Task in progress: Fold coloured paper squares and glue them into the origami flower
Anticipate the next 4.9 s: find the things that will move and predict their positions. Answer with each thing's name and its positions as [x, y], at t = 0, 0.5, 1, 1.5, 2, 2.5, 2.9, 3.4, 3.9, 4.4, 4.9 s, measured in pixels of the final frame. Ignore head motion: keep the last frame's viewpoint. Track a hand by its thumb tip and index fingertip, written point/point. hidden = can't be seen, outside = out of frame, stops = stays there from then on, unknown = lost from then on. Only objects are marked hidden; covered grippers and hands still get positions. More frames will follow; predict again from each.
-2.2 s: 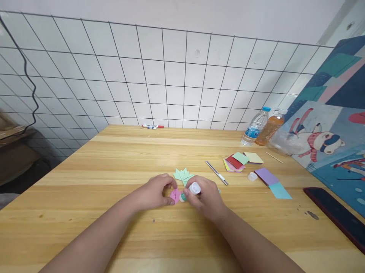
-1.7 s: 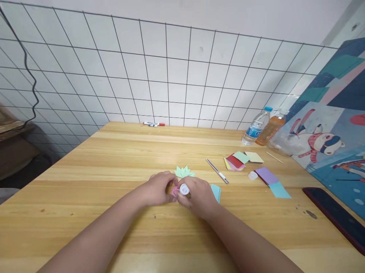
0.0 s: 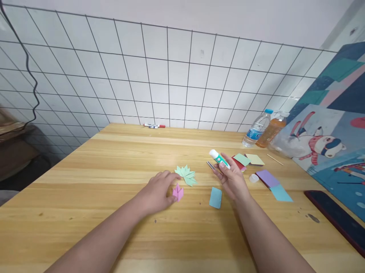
green and white glue stick: [220, 159] [211, 165] stops
green origami leaf fan: [186, 175] [186, 175] [186, 175] [189, 177] [185, 187] [184, 193] stops
left hand: [173, 197]/[181, 182] [172, 197]/[176, 190] [173, 195]/[177, 191] [175, 193]/[174, 188] [172, 196]/[173, 187] [175, 193]/[172, 186] [175, 194]/[173, 187] [175, 194]/[173, 187] [174, 193]/[169, 190] [170, 191]/[175, 189] [169, 190]/[174, 189]
right hand: [220, 163]/[221, 159] [208, 168]/[211, 162] [207, 173]/[206, 165] [194, 183]/[191, 175] [189, 191]/[189, 182] [185, 196]/[181, 190] [188, 197]/[181, 192] [187, 197]/[180, 191] [187, 193]/[181, 184] [187, 192]/[179, 188] [185, 193]/[176, 186]

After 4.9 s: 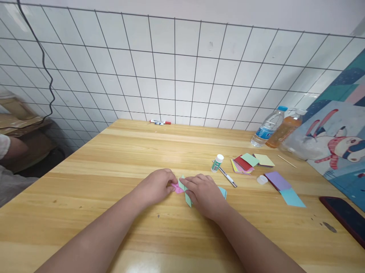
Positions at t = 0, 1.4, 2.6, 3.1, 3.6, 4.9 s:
pink folded paper piece: [177, 188] [183, 190] [192, 188] stops
green origami leaf fan: [185, 190] [186, 183] [190, 178] stops
left hand: [172, 187]/[178, 186] [177, 191]/[179, 187] [167, 182]/[189, 168] [172, 180]/[188, 167] [175, 180]/[186, 167] [175, 181]/[189, 174]
right hand: [188, 190]/[180, 182] [187, 195]/[182, 193] [235, 170]/[231, 171] [232, 180]/[231, 178] [231, 194]/[231, 195] [205, 179]/[199, 178]

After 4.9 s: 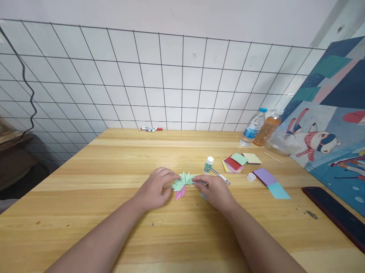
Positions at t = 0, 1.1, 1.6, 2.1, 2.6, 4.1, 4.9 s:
thin blue rolled paper stem: [198, 183] [190, 187] [192, 187] hidden hidden [189, 192] [189, 192]
left hand: [169, 187]/[182, 179] [173, 180]/[176, 180] [174, 185]/[177, 181] [179, 185]/[182, 182] [182, 191]/[184, 184] stops
right hand: [198, 183]/[192, 181] [193, 187]/[191, 189] [199, 187]/[196, 190] [191, 185]/[190, 188] [191, 185]/[191, 187] [213, 190]/[211, 190] [192, 191]/[192, 194]

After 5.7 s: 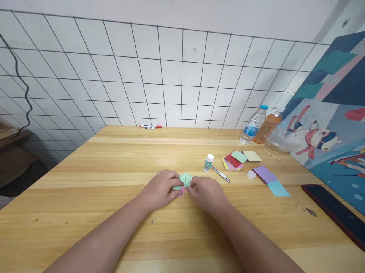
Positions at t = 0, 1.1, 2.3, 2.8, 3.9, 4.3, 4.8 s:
green and white glue stick: [208, 162] [208, 162] [208, 162] [208, 162] [198, 180] [193, 179] [192, 179]
green origami leaf fan: [185, 180] [187, 180] [184, 181] [184, 181] [186, 186] stops
small light blue paper rectangle: hidden [215, 208] [167, 161] [167, 162] [173, 170] stops
thin blue rolled paper stem: [189, 189] [189, 189] [190, 192] [202, 196] stops
left hand: [183, 191]/[186, 187] [181, 187]/[182, 187] [164, 164]/[162, 172] [163, 164]/[159, 173] [179, 188]/[186, 187] [182, 192]/[186, 188] [181, 191]/[186, 187]
right hand: [193, 185]/[196, 188] [212, 196]/[209, 197] [200, 194]/[200, 198] [217, 163]/[226, 155] [195, 179]/[194, 177] [190, 180]/[190, 177] [191, 180]/[189, 180]

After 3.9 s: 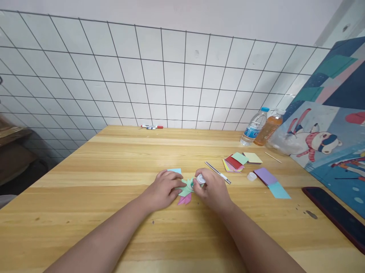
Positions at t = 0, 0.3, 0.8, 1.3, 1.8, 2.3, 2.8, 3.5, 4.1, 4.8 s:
green and white glue stick: [199, 181] [194, 180] [193, 180] [207, 170] [219, 161] [214, 164] stops
thin blue rolled paper stem: [203, 197] [203, 197] [203, 197] [203, 197] [203, 197] [203, 197] [197, 194] [200, 195] [202, 195] [200, 187]
left hand: [180, 189]/[187, 188] [183, 192]/[187, 189] [182, 192]/[187, 188] [180, 193]/[187, 189] [171, 175]/[175, 170] [170, 176]/[172, 173] [168, 175]/[170, 172] [165, 172]/[166, 175] [161, 168]/[163, 173] [167, 170]/[162, 179]

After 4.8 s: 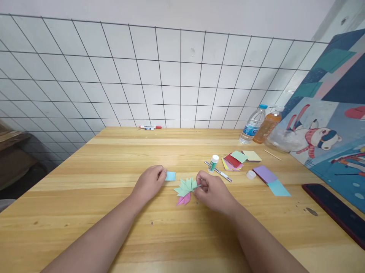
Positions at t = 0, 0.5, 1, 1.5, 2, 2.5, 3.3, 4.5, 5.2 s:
small light blue paper rectangle: [170, 176] [171, 177] [171, 177] [172, 176] [185, 185] [189, 185] [191, 186] [193, 187] [190, 188]
thin blue rolled paper stem: [198, 187] [197, 194] [192, 194] [194, 194] [196, 198] stops
left hand: [165, 170]/[161, 179] [166, 171]/[161, 180] [166, 171]/[162, 180] [167, 170]/[164, 179] [182, 180]/[180, 181] [180, 182]/[177, 190] [190, 198]/[195, 197] [187, 203]/[197, 194] [187, 212]/[193, 195]
right hand: [200, 191]/[199, 189] [204, 198]/[194, 194] [198, 195]/[199, 199] [200, 194]/[202, 199] [194, 173]/[195, 173] [194, 177]/[195, 180] [194, 183]/[196, 185] [198, 186]/[198, 190] [197, 187]/[197, 190]

